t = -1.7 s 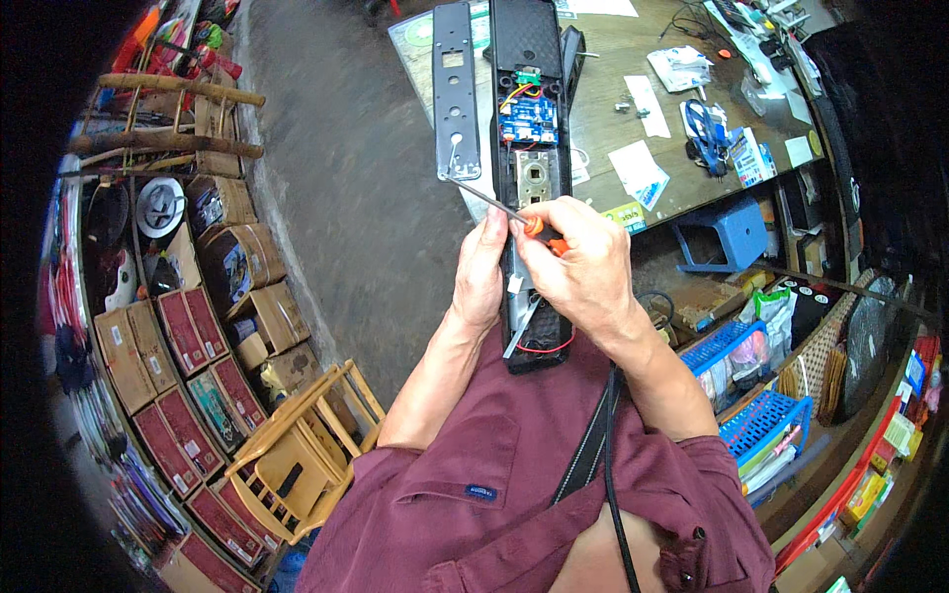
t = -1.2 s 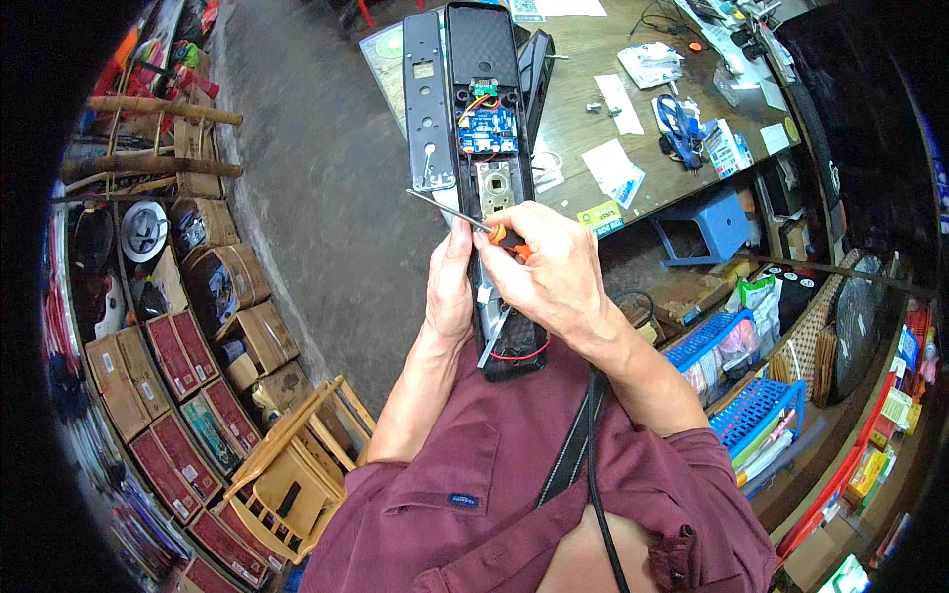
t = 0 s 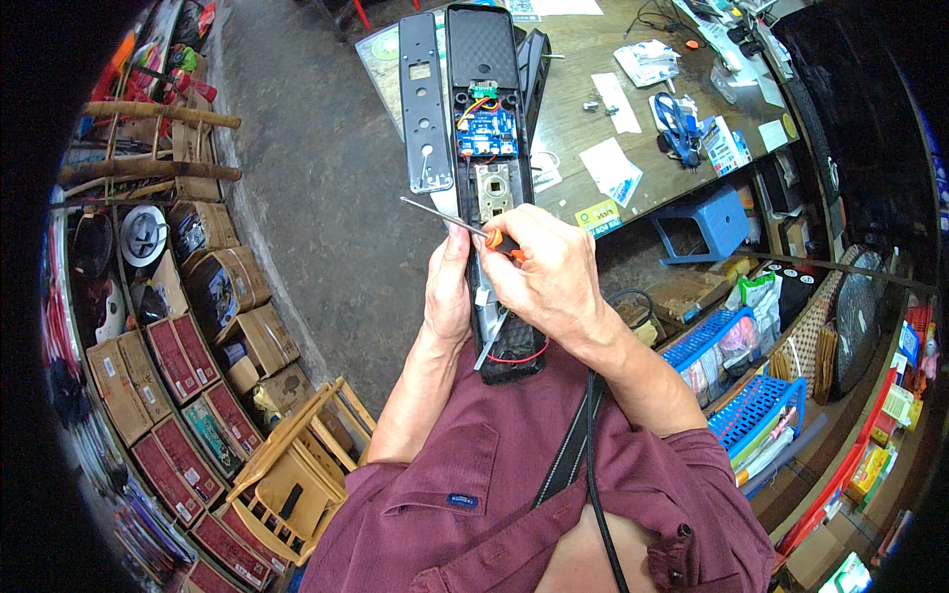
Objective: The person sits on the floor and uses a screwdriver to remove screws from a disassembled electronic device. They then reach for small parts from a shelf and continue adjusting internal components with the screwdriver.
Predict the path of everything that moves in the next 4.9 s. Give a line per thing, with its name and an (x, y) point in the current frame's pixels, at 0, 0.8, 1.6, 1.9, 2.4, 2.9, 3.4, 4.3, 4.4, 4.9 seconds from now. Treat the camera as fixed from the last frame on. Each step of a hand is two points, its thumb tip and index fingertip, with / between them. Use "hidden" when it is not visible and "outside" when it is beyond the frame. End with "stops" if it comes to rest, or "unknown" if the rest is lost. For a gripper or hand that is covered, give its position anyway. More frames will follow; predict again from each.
black electronic lock body with circuit board: (491, 181) (494, 185) (498, 200) (530, 214) (547, 207) (541, 201) (551, 186) stops
orange and black screwdriver: (492, 237) (494, 240) (635, 163) (609, 169) (594, 178) (614, 165) (573, 227) (567, 224) (567, 224) (581, 208)
left hand: (446, 227)/(497, 219) (448, 227)/(497, 220) (483, 246)/(521, 226) (541, 256)/(547, 228) (563, 245)/(565, 222) (569, 241)/(564, 218) (579, 255)/(573, 223) (579, 256)/(569, 226) (578, 256)/(568, 225) (580, 257)/(568, 215)
right hand: (487, 248)/(497, 239) (489, 247)/(490, 232) (617, 165)/(617, 162) (602, 177)/(600, 173) (593, 185)/(590, 177) (604, 173)/(604, 172) (571, 243)/(573, 229) (569, 239)/(565, 227) stops

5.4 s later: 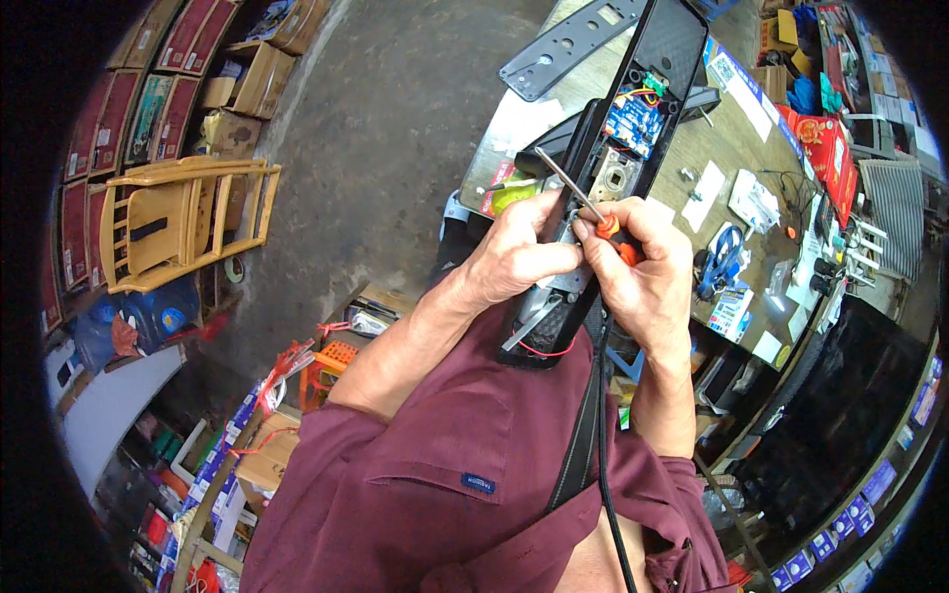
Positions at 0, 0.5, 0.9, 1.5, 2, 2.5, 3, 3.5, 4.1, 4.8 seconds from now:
black electronic lock body with circuit board: (617, 172) (614, 171) (614, 169) (618, 172) (617, 171) (613, 170) (603, 176) (599, 169) stops
orange and black screwdriver: (607, 225) (606, 222) (603, 226) (606, 216) (607, 215) (606, 218) (662, 216) (688, 266) (659, 247) (661, 240)
right hand: (579, 234)/(587, 217) (575, 231)/(586, 220) (578, 234)/(588, 221) (585, 231)/(592, 222) (582, 227)/(591, 223) (583, 228)/(590, 215) (652, 248)/(662, 197) (712, 290)/(779, 266) (689, 263)/(737, 249) (686, 254)/(735, 244)

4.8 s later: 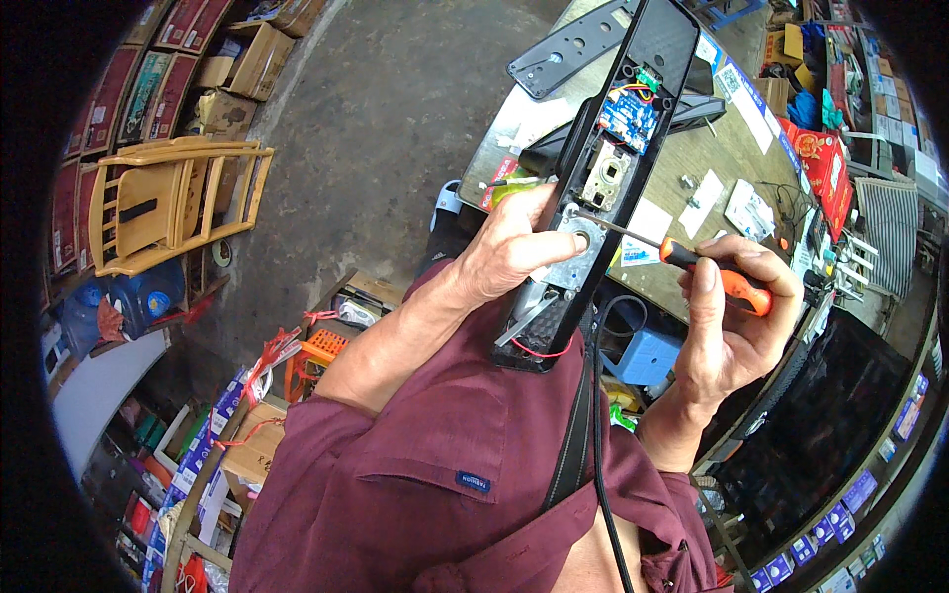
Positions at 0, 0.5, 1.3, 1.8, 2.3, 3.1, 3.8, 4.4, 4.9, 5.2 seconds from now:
black electronic lock body with circuit board: (609, 172) (609, 171) (604, 162) (608, 162) (613, 162) (603, 141) stops
orange and black screwdriver: (669, 251) (659, 255) (669, 248) (679, 251) (673, 253) (696, 259) (720, 264) (704, 269) (704, 269) (692, 270)
left hand: (582, 240)/(593, 220) (579, 247)/(600, 215) (581, 236)/(598, 204) (586, 215)/(592, 214) (591, 225)/(597, 211) (587, 213)/(598, 185) (592, 216)/(599, 189) (592, 214)/(598, 182) (586, 215)/(594, 186) (581, 215)/(590, 186)
right hand: (692, 265)/(741, 260) (670, 268)/(723, 267) (696, 265)/(725, 258) (704, 275)/(729, 265) (695, 283)/(722, 265) (693, 301)/(745, 259) (714, 291)/(765, 249) (700, 302)/(750, 258) (700, 299)/(734, 276) (683, 307)/(707, 278)

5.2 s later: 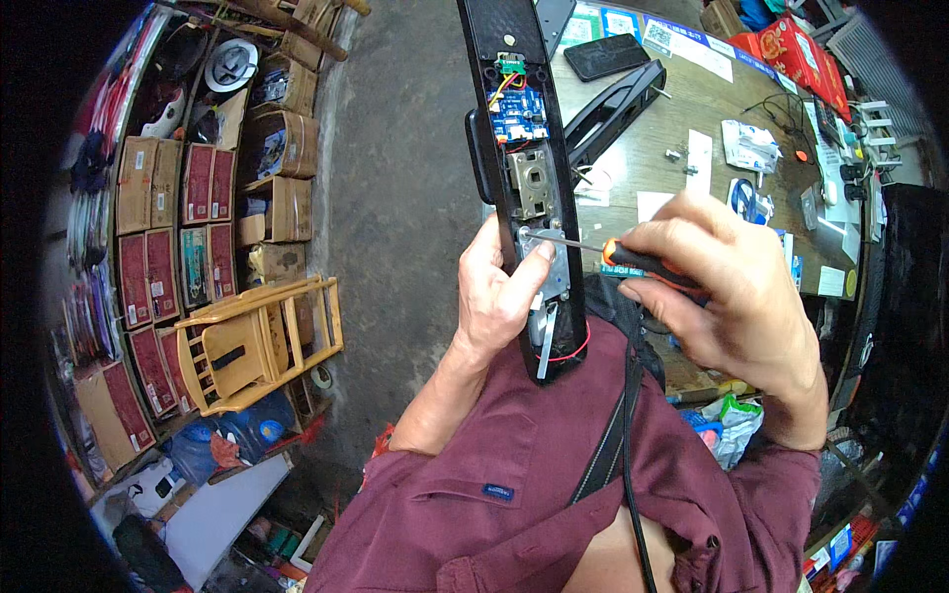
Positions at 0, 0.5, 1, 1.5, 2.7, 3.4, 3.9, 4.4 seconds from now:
black electronic lock body with circuit board: (529, 179) (533, 174) (544, 186) (532, 187) (588, 162) (666, 174) (759, 191) (762, 195)
orange and black screwdriver: (612, 252) (619, 250) (598, 258) (570, 257) (686, 229) (706, 218) stops
left hand: (544, 247)/(545, 219) (549, 244)/(546, 219) (550, 256)/(549, 231) (536, 254)/(535, 234) (574, 201)/(591, 183) (679, 216)/(664, 191) (761, 229)/(756, 214) (670, 204)/(668, 196)
right hand: (641, 283)/(641, 249) (643, 296)/(605, 253) (638, 297)/(610, 259) (613, 301)/(587, 257) (685, 238)/(691, 219) (699, 266)/(697, 227) (715, 268)/(747, 233) (730, 259)/(745, 240)

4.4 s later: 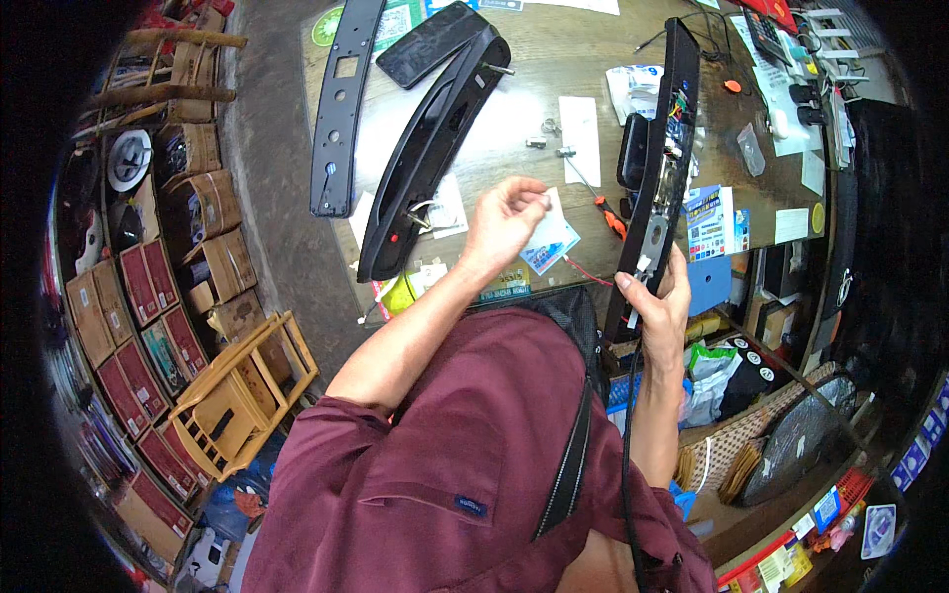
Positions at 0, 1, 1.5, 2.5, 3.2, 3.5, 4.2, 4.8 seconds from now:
black electronic lock body with circuit board: (664, 172) (615, 122) (614, 114) (613, 124) stops
left hand: (545, 204)/(544, 192) (537, 136)/(531, 120) (522, 152)/(512, 126) (519, 175)/(515, 161) (518, 191)/(514, 176) (520, 201)/(518, 186) (534, 221)/(533, 193) unknown
right hand: (619, 274)/(649, 232) (587, 220)/(627, 183) (592, 204)/(629, 165) (585, 208)/(636, 169) (576, 201)/(639, 174) (578, 199)/(644, 173) (609, 210)/(665, 192) (658, 263)/(690, 246)

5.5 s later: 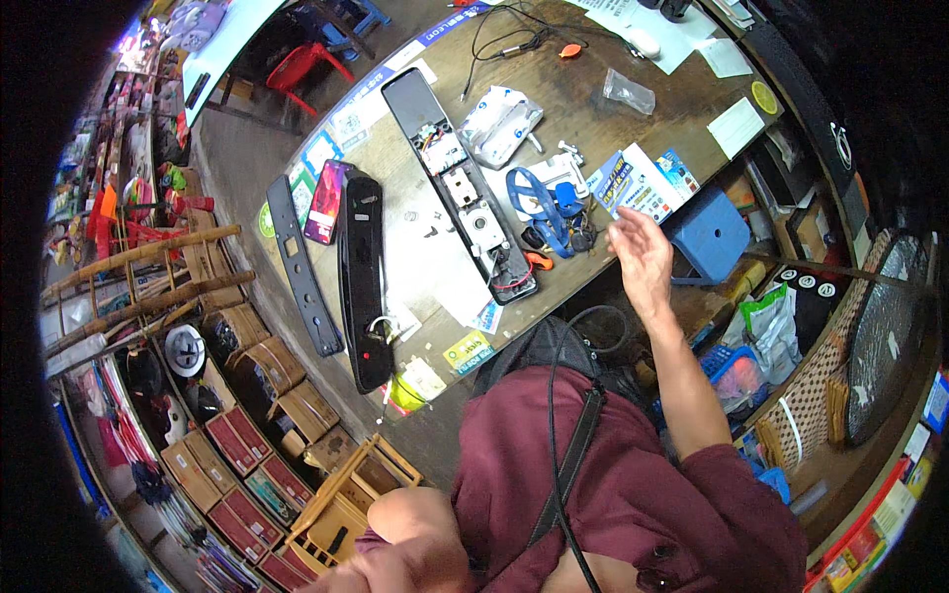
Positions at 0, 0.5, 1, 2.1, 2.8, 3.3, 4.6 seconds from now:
small clear plastic bag: (629, 92) (629, 92) (629, 92) (629, 92) (629, 92) (629, 96) (503, 308)
small silver metal posts: (571, 151) (571, 151) (579, 153) (592, 145) (643, 152) (683, 145) (541, 304)
left hand: outside (357, 458)/(340, 401) (366, 450)/(352, 402) (363, 406)/(365, 354) (506, 263)/(496, 238) (606, 88)/(582, 79) (521, 334)/(515, 321)
right hand: (611, 232)/(615, 211) (589, 170)/(560, 140) (585, 167)/(568, 143) (578, 133)/(572, 133) (656, 140)/(634, 141) (676, 133)/(664, 130) (521, 315)/(516, 311)

